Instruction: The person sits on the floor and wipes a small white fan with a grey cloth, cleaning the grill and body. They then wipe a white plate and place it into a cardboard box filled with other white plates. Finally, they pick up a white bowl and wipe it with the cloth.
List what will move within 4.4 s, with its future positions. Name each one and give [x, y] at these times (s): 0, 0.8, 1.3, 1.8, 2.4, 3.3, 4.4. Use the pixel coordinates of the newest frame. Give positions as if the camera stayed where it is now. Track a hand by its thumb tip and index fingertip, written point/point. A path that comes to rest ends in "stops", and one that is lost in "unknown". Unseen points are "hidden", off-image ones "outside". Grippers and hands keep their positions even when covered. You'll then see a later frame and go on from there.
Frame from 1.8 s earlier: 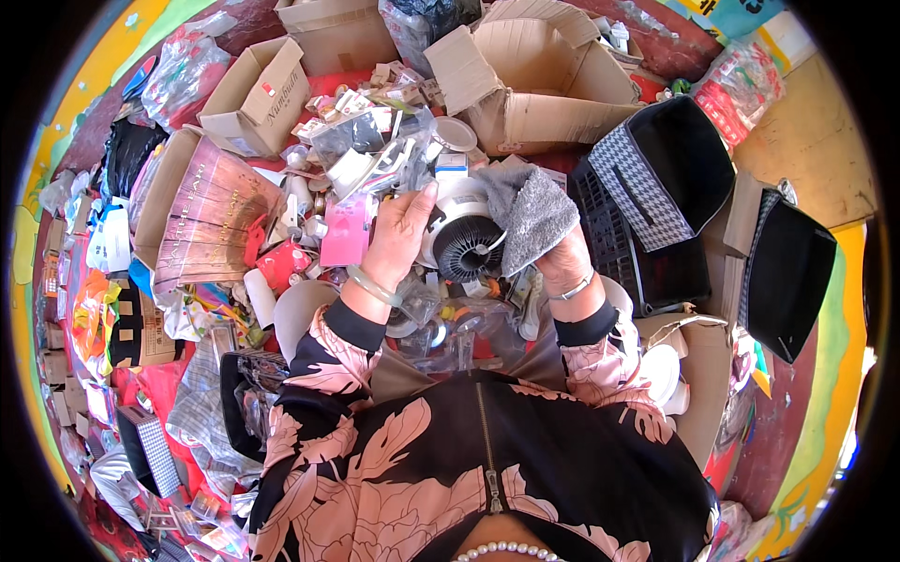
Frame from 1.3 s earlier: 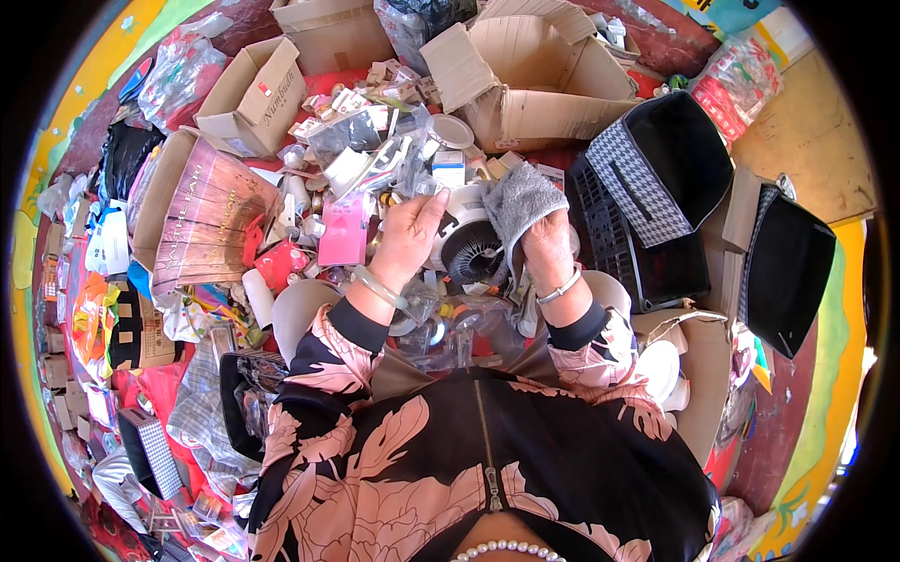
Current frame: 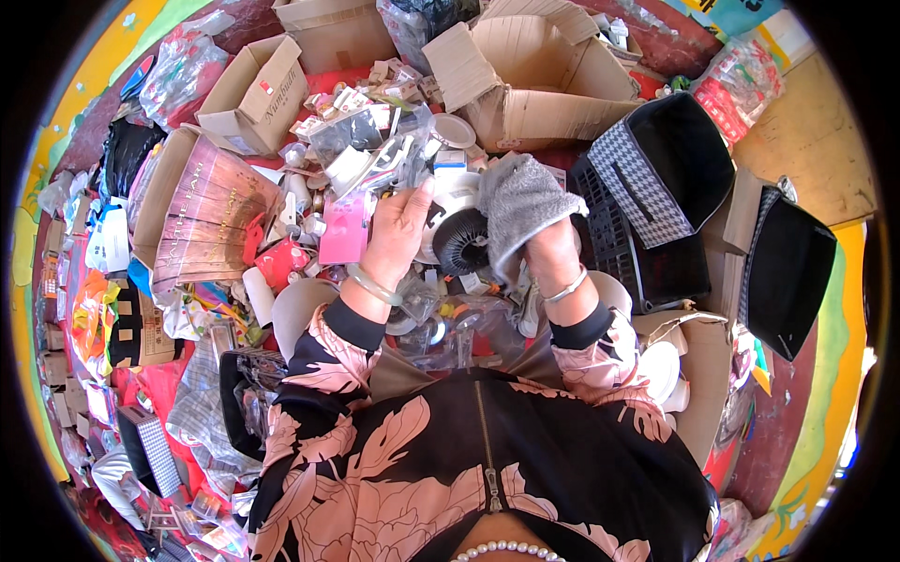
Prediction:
white round fan-like fixture with black fins: [461, 229] [463, 230] [441, 206] [440, 254] [431, 206] [441, 234] [427, 196]
grey cloth: [523, 205] [527, 218] [556, 188] [507, 202] [541, 194] [485, 216] [568, 197]
left hand: [426, 185]/[433, 209] [428, 185]/[442, 205] [391, 166]/[414, 171] [423, 192]/[439, 210] [386, 167]/[408, 185] [434, 197]/[432, 210] [371, 165]/[396, 167]
right hand: [507, 202]/[503, 184] [534, 180]/[518, 172] [532, 173]/[539, 146] [489, 240]/[486, 201] [563, 186]/[545, 164] [491, 221]/[475, 193] [643, 187]/[624, 161]

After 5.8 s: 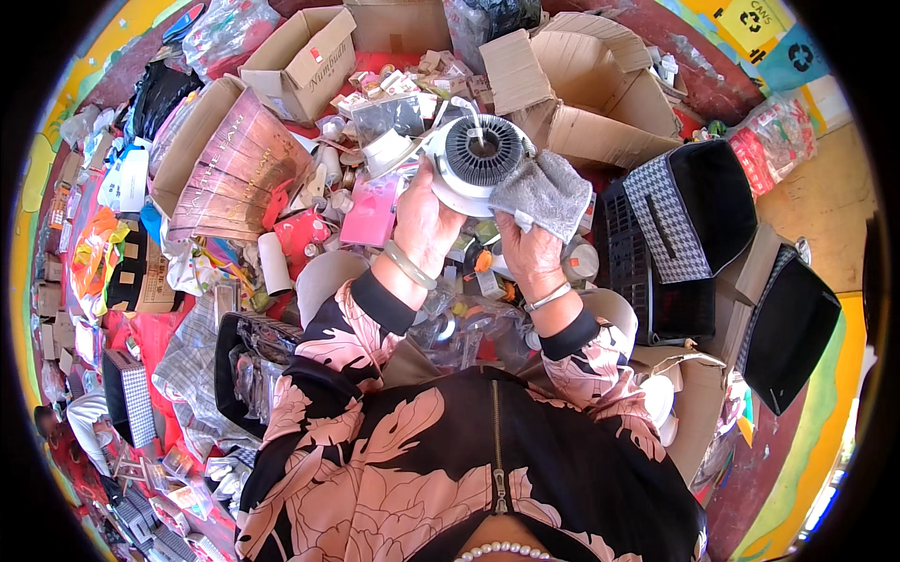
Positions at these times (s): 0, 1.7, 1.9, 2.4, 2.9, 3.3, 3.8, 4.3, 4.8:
white round fan-like fixture with black fins: [480, 163] [487, 171] [481, 172] [484, 197] [477, 200] [491, 216] [475, 196] [460, 192] [486, 213]
grey cloth: [546, 194] [565, 215] [568, 226] [568, 199] [558, 217] [562, 210] [544, 222] [564, 241] [544, 224]
left hand: [425, 155]/[452, 142] [431, 155]/[455, 145] [418, 152]/[444, 145] [424, 160]/[459, 154] [418, 158]/[452, 152] [445, 175]/[468, 183] [422, 162]/[449, 162] [404, 151]/[440, 153] [431, 168]/[458, 171]
right hand: [501, 205]/[507, 186] [541, 224]/[540, 194] [611, 205]/[612, 179] [564, 228]/[558, 196] [572, 238]/[557, 198] [556, 233]/[550, 197] [545, 239]/[527, 215] [605, 225]/[580, 191] [535, 235]/[527, 219]

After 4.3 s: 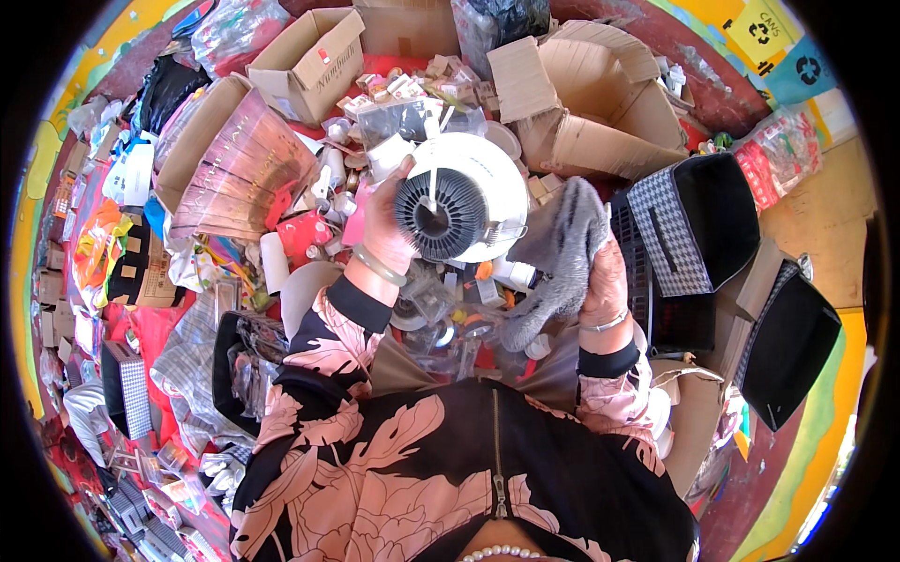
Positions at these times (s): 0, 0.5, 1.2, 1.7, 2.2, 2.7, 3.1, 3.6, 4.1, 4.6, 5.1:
white round fan-like fixture with black fins: [458, 201] [485, 223] [485, 230] [492, 223] [485, 205] [483, 206] [479, 208] [473, 206] [472, 196] stops
grey cloth: [562, 253] [543, 235] [534, 274] [551, 247] [547, 251] [555, 250] [552, 246] [527, 226] [533, 224] [538, 224] [523, 229]
left hand: [404, 159]/[439, 161] [430, 176]/[457, 180] [448, 183]/[474, 190] [451, 197]/[474, 193] [435, 178]/[462, 170] [433, 180]/[459, 172] [430, 187]/[454, 174] [421, 187]/[447, 174] [414, 180]/[438, 168] stops
right hand: [604, 238]/[580, 202] [533, 246]/[526, 230] [538, 238]/[526, 207] [574, 207]/[565, 193] [578, 217]/[564, 196] [583, 209]/[565, 196] [559, 224]/[570, 206] [520, 225]/[526, 210] [526, 226]/[529, 212] [529, 225]/[541, 210] [521, 234]/[528, 219]

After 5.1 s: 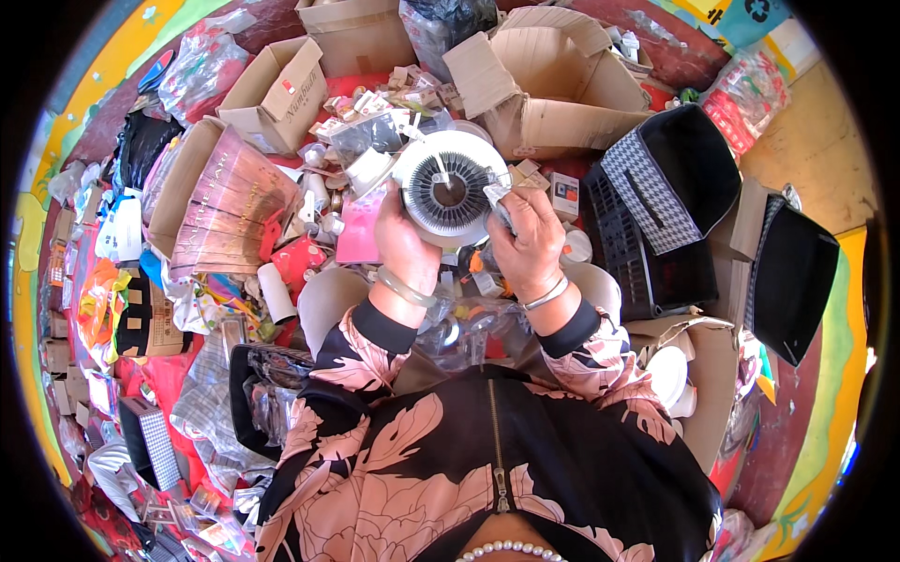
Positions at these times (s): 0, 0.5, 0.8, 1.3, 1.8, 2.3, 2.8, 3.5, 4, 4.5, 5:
white round fan-like fixture with black fins: [450, 185] [445, 181] [444, 186] [418, 164] [439, 172] [454, 181] [461, 180] [458, 188] [449, 180] stops
grey cloth: [499, 207] [496, 200] [489, 203] [494, 257] [510, 227] [511, 230] [522, 211] [517, 214] [498, 236] [494, 201] [503, 222]
left hand: [393, 182]/[411, 164] [386, 182]/[405, 163] [393, 183]/[408, 165] [374, 172]/[390, 155] [386, 170]/[404, 151] [397, 177]/[422, 159] [395, 174]/[417, 156] [401, 173]/[421, 164] [380, 175]/[403, 160] stops
right hand: [499, 212]/[501, 196] [492, 205]/[496, 190] [485, 213]/[488, 202] [516, 196]/[502, 192] [512, 193]/[521, 179] [504, 203]/[514, 190] [513, 202]/[519, 185] [510, 209]/[511, 196] [503, 206]/[504, 191] [497, 213]/[498, 184] [511, 209]/[512, 189]

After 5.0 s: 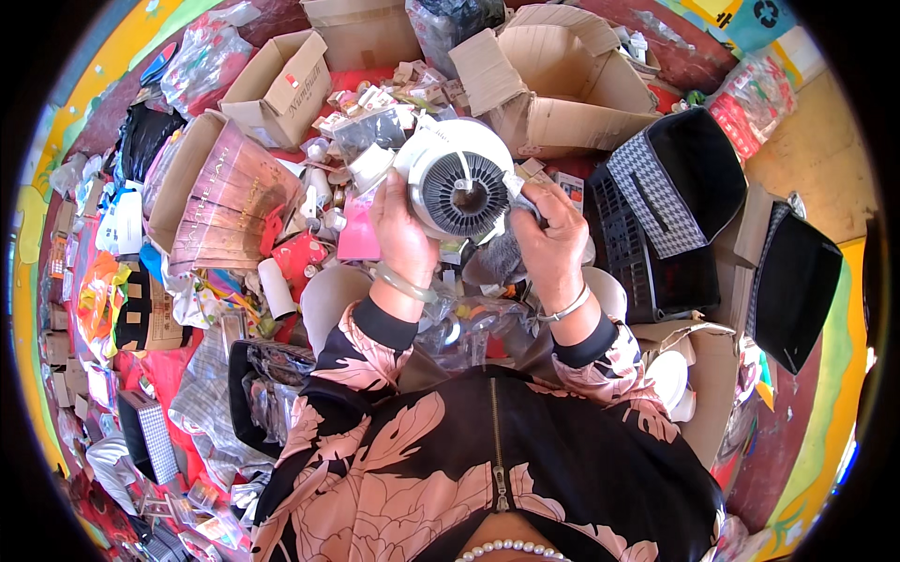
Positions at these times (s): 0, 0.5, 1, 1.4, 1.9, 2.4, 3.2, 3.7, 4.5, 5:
white round fan-like fixture with black fins: [458, 180] [448, 174] [425, 161] [438, 167] [443, 170] [449, 177] [478, 207] [477, 206] [395, 172] [431, 177]
grey cloth: [509, 225] [484, 253] [465, 268] [488, 218] [494, 255] [530, 188] [535, 227] [527, 226] [561, 241] [472, 251]
left hand: [389, 175]/[414, 157] [375, 174]/[402, 157] [364, 164]/[386, 146] [383, 169]/[403, 150] [398, 173]/[412, 157] [406, 172]/[421, 156] [429, 180]/[454, 175] [432, 177]/[455, 172] [351, 165]/[371, 151] [382, 169]/[401, 157]
right hand: [518, 211]/[519, 191] [502, 211]/[504, 196] [475, 230]/[472, 218] [493, 207]/[489, 191] [515, 202]/[513, 190] [569, 169]/[539, 156] [531, 229]/[538, 207] [528, 230]/[537, 214] [566, 221]/[573, 207] [501, 230]/[497, 203]

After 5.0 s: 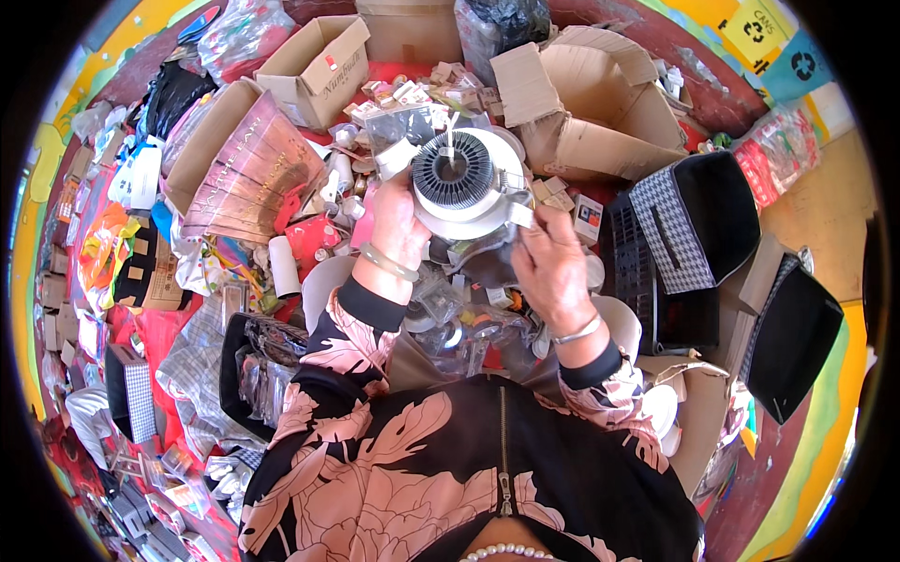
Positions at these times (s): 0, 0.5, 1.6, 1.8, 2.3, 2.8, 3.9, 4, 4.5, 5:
white round fan-like fixture with black fins: [463, 180] [481, 183] [487, 165] [475, 173] [479, 181] [470, 170] [499, 188] [499, 189] [512, 229] [501, 240]
grey cloth: [495, 259] [513, 245] [487, 234] [545, 252] [600, 216] [550, 243] [522, 261] [522, 259] [569, 238] [558, 265]
left hand: [416, 164]/[436, 155] [425, 159]/[446, 151] [451, 172]/[461, 172] [427, 156]/[446, 153] [425, 157]/[450, 148] [425, 163]/[442, 152] [449, 168]/[469, 165] [453, 170]/[472, 166] [477, 188]/[499, 193] [469, 200]/[487, 208]
right hand: [526, 242]/[526, 216] [526, 241]/[525, 225] [524, 220]/[511, 199] [616, 208]/[605, 180] [643, 196]/[631, 173] [574, 209]/[565, 184] [553, 206]/[545, 199] [556, 206]/[546, 196] [567, 218]/[562, 210] [558, 242]/[553, 224]

